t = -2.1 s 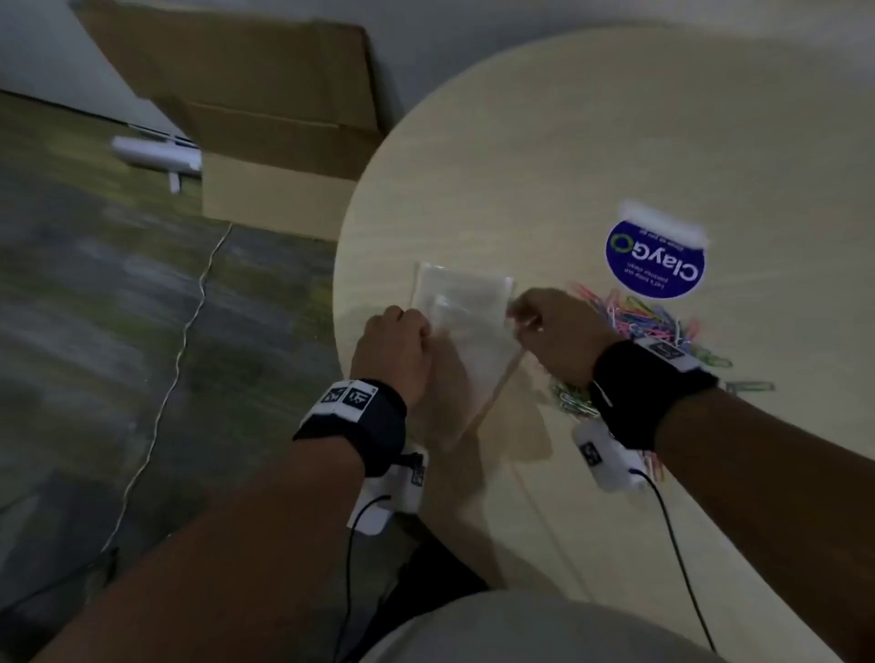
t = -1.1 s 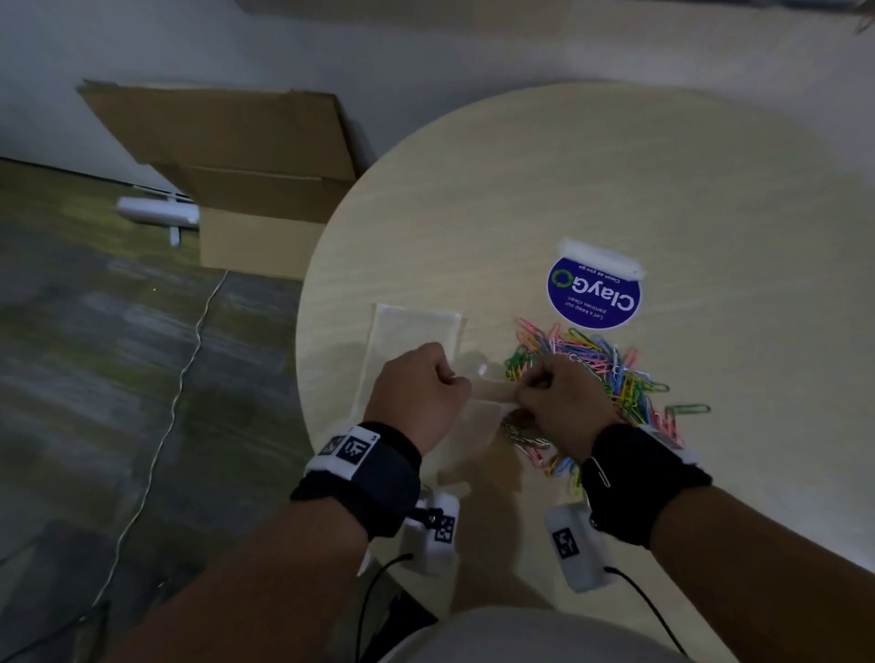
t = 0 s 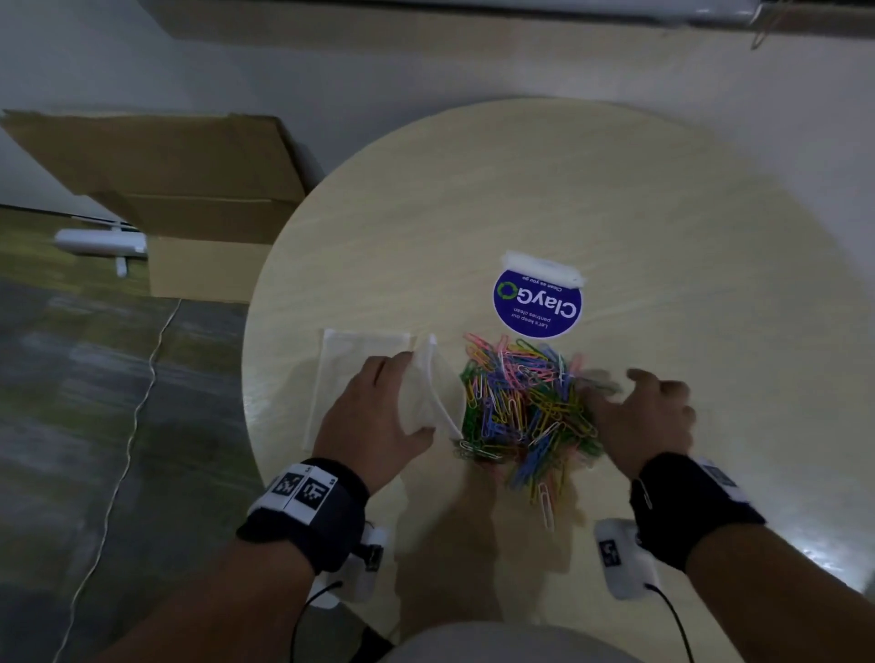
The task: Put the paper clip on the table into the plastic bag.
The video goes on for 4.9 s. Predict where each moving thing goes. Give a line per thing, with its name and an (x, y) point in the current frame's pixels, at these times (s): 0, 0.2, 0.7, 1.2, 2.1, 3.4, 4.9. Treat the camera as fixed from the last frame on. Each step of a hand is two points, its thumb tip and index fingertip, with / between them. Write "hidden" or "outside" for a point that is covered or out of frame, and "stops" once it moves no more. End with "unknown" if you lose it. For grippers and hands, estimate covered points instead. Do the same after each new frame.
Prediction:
translucent plastic zip bag: (429, 394) (438, 395) (444, 398) (459, 393) (459, 404) (457, 404) (462, 414)
pile of colored paper clips: (526, 407) (520, 406) (509, 465) stops
bunch of green and yellow paper clips: hidden hidden (577, 407) (513, 381) (481, 389) (467, 403) hidden
left hand: (435, 431)/(410, 354) (440, 435)/(416, 359) (447, 435)/(418, 362) (460, 432)/(432, 360) (476, 436)/(446, 376) (445, 376)/(432, 406) (439, 378)/(413, 399)
right hand: (581, 387)/(625, 379) (542, 414)/(578, 392) (563, 423)/(567, 407) (517, 397)/(493, 368) (506, 407)/(482, 382) (484, 385)/(483, 403) (503, 390)/(512, 406)

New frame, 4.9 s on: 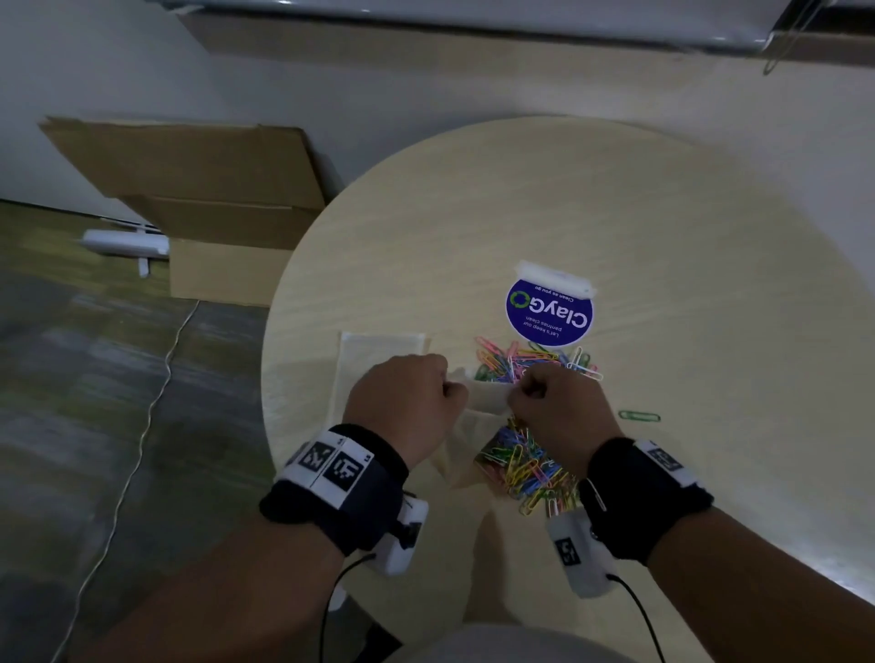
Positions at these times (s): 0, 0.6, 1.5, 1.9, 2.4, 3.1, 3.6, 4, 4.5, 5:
translucent plastic zip bag: (476, 414) (460, 399) (460, 403) (465, 400) (467, 403) (467, 405) (466, 405) (468, 403) (467, 409) (466, 400)
small bunch of mixed paper clips: hidden hidden (567, 422) (582, 396) (496, 383) (498, 393) (503, 399) hidden hidden hidden
left hand: (454, 379)/(430, 397) (453, 446)/(437, 391) (456, 443)/(432, 388) (461, 439)/(434, 386) (468, 442)/(444, 392) (460, 449)/(443, 396) (473, 445)/(453, 402) (467, 446)/(445, 395) (454, 382)/(436, 397) (445, 392)/(418, 419)
right hand: (515, 394)/(524, 409) (575, 398)/(578, 390) (570, 440)/(568, 418) (580, 407)/(574, 388) (496, 396)/(484, 377) (494, 409)/(482, 404) (485, 411)/(477, 391) (502, 399)/(505, 395) (501, 412)/(506, 400) (499, 399)/(499, 398)

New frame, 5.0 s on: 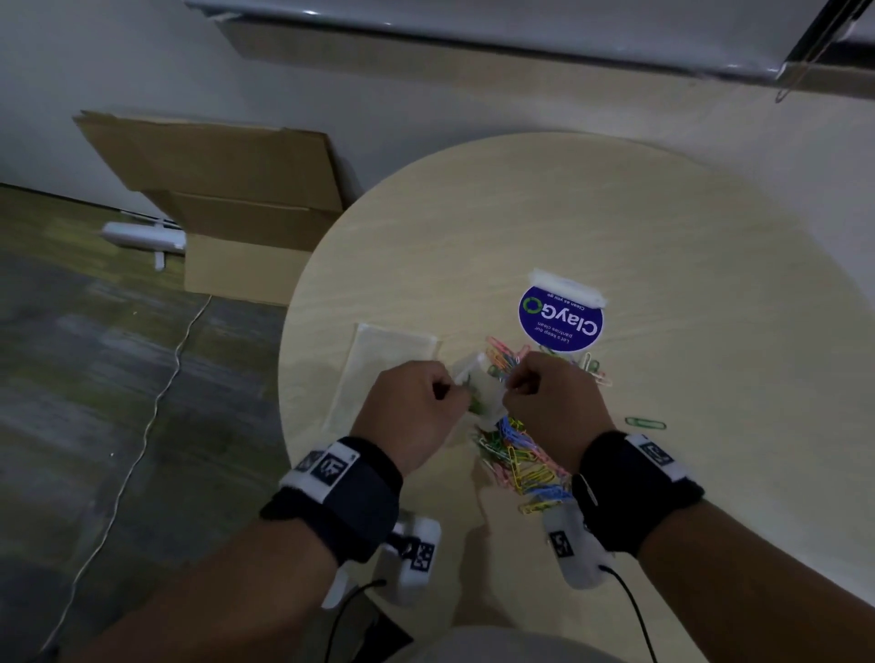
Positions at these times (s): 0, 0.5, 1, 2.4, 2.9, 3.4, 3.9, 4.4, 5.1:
translucent plastic zip bag: (480, 396) (462, 400) (459, 410) (481, 400) (477, 399) (484, 409) (466, 391) (430, 422) (394, 432)
pile of colored paper clips: (522, 455) (522, 455) (544, 416) (525, 447) stops
left hand: (461, 387)/(435, 411) (464, 436)/(455, 373) (449, 434)/(438, 406) (468, 417)/(452, 402) (467, 420)/(453, 409) (472, 385)/(448, 411) (486, 418)/(445, 360) (436, 456)/(425, 422) (409, 473)/(395, 434)
right hand: (511, 398)/(512, 397) (535, 419)/(539, 404) (576, 491)/(576, 498) (525, 391)/(514, 381) (514, 396)/(512, 386) (517, 398)/(521, 408) (495, 393)/(506, 401) (632, 596)/(654, 583) (461, 395)/(444, 373)

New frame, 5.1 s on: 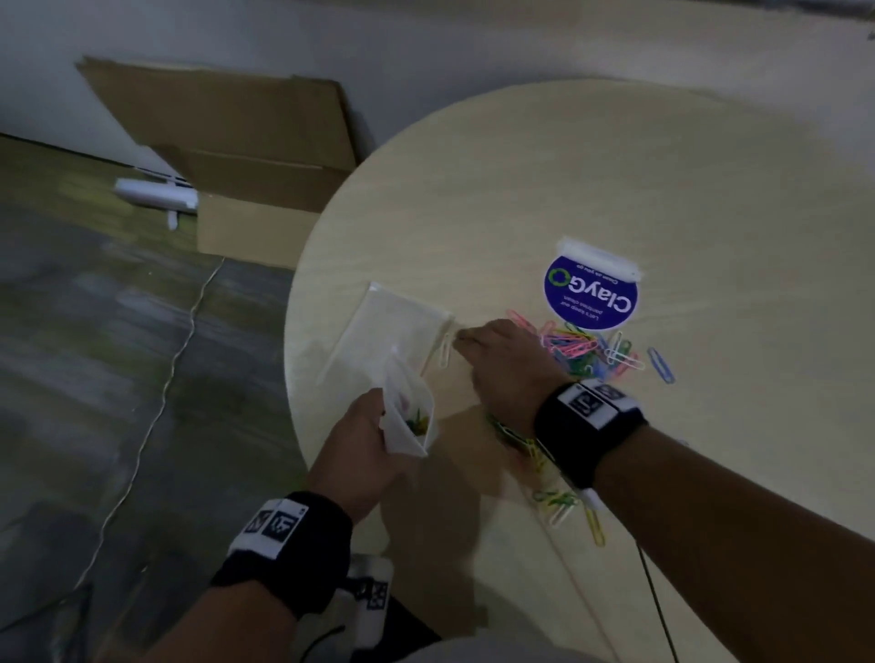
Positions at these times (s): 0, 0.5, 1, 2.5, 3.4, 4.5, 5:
translucent plastic zip bag: (406, 409) (448, 387) (476, 382) (503, 380) (498, 380) stops
pile of colored paper clips: (567, 353) (521, 400) (556, 391) (553, 449) stops
bunch of pink and blue paper clips: hidden hidden hidden (547, 364) (526, 365) (518, 378) (512, 388)
left hand: (421, 452)/(408, 410) (454, 424)/(432, 394) (473, 418)/(457, 381) (484, 418)/(473, 370) (502, 412)/(481, 380) (481, 373)/(463, 354) (475, 359)/(484, 378)
right hand: (480, 371)/(462, 346) (552, 354)/(552, 342) (573, 383)/(601, 341) (547, 372)/(557, 378) (519, 372)/(513, 353) (525, 392)/(523, 377) (522, 369)/(522, 382)

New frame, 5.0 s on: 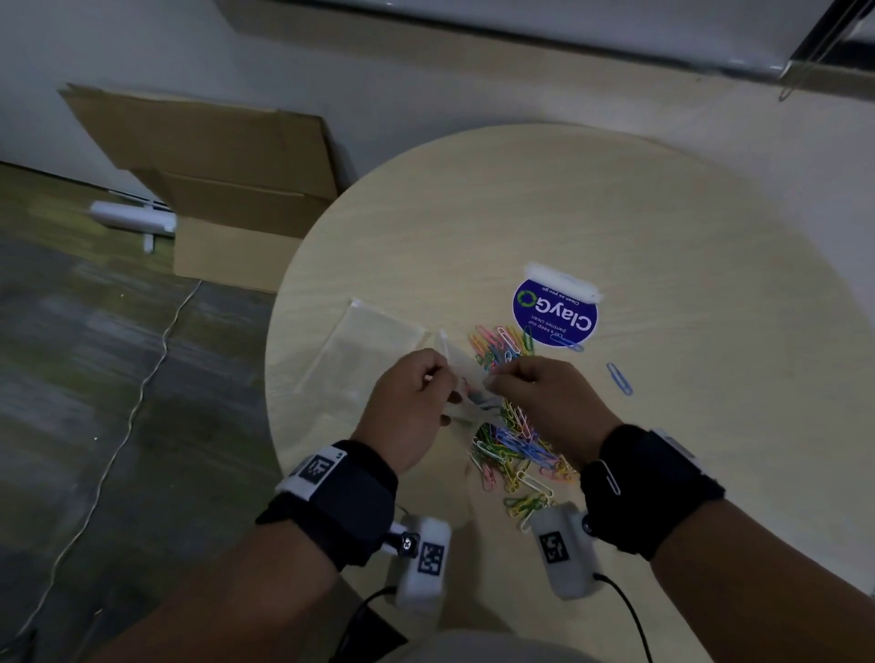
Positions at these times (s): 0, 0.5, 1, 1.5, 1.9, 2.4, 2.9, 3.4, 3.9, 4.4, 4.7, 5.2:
translucent plastic zip bag: (465, 387) (453, 391) (454, 385) (441, 389) (443, 393) (446, 399) (451, 384) (462, 379) (460, 380) (447, 397) (442, 394) (453, 387)
pile of colored paper clips: (513, 440) (513, 440) (513, 440) (513, 440) (513, 440) (513, 440) (513, 440) (513, 440) (513, 440) (513, 390) (514, 383) (525, 409)
bunch of blue paper clips: hidden hidden hidden hidden hidden hidden (538, 381) (499, 359) (479, 386) (462, 409) (458, 409) hidden
left hand: (446, 370)/(454, 387) (437, 357)/(415, 386) (439, 352)/(439, 378) (443, 342)/(422, 355) (436, 424)/(437, 378) (439, 429)/(426, 373) (455, 422)/(427, 363) (463, 416)/(432, 359) (458, 419)/(432, 367) (451, 432)/(432, 378) (444, 436)/(429, 380) (467, 423)/(436, 375)
right hand: (488, 379)/(489, 391) (469, 359)/(484, 372) (490, 367)/(482, 365) (461, 377)/(473, 380) (574, 343)/(574, 340) (521, 382)/(536, 369) (545, 383)/(540, 378) (519, 369)/(512, 366) (520, 360)/(512, 336) (550, 449)/(552, 423) (530, 400)/(575, 376) (548, 401)/(542, 391)

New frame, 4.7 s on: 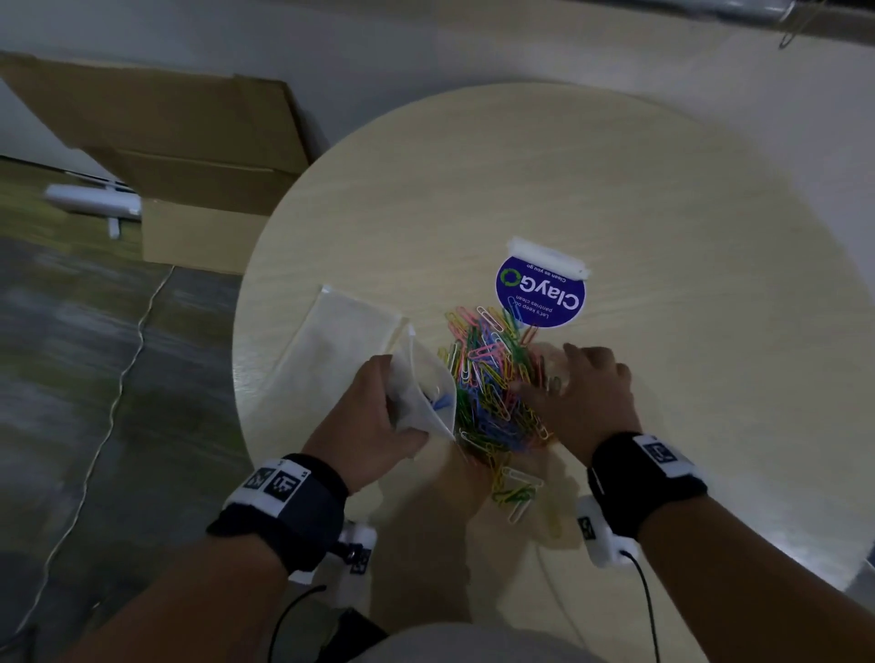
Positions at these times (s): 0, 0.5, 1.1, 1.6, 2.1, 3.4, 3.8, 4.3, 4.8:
translucent plastic zip bag: (421, 387) (432, 379) (444, 369) (446, 368) (438, 377) (413, 399) (408, 397) (419, 402) (423, 402)
pile of colored paper clips: (492, 383) (500, 423) stops
bunch of multicolored paper clips: hidden (538, 382) (491, 353) hidden hidden (422, 391) (419, 392) hidden hidden
bunch of dark blue paper clips: hidden hidden hidden hidden hidden hidden hidden (524, 416) (562, 409)
left hand: (425, 430)/(406, 372) (448, 418)/(414, 366) (444, 410)/(414, 361) (447, 409)/(416, 364) (423, 373)/(401, 352) (406, 434)/(388, 383) (407, 440)/(387, 390) (411, 437)/(392, 386) (412, 433)/(390, 383)
right hand: (516, 388)/(563, 359) (534, 388)/(528, 376) (488, 367)/(492, 364) (466, 345)/(449, 321) (479, 370)/(485, 382) (565, 563)/(593, 552) (574, 417)/(574, 402) (524, 439)/(532, 400) (556, 422)/(555, 417)

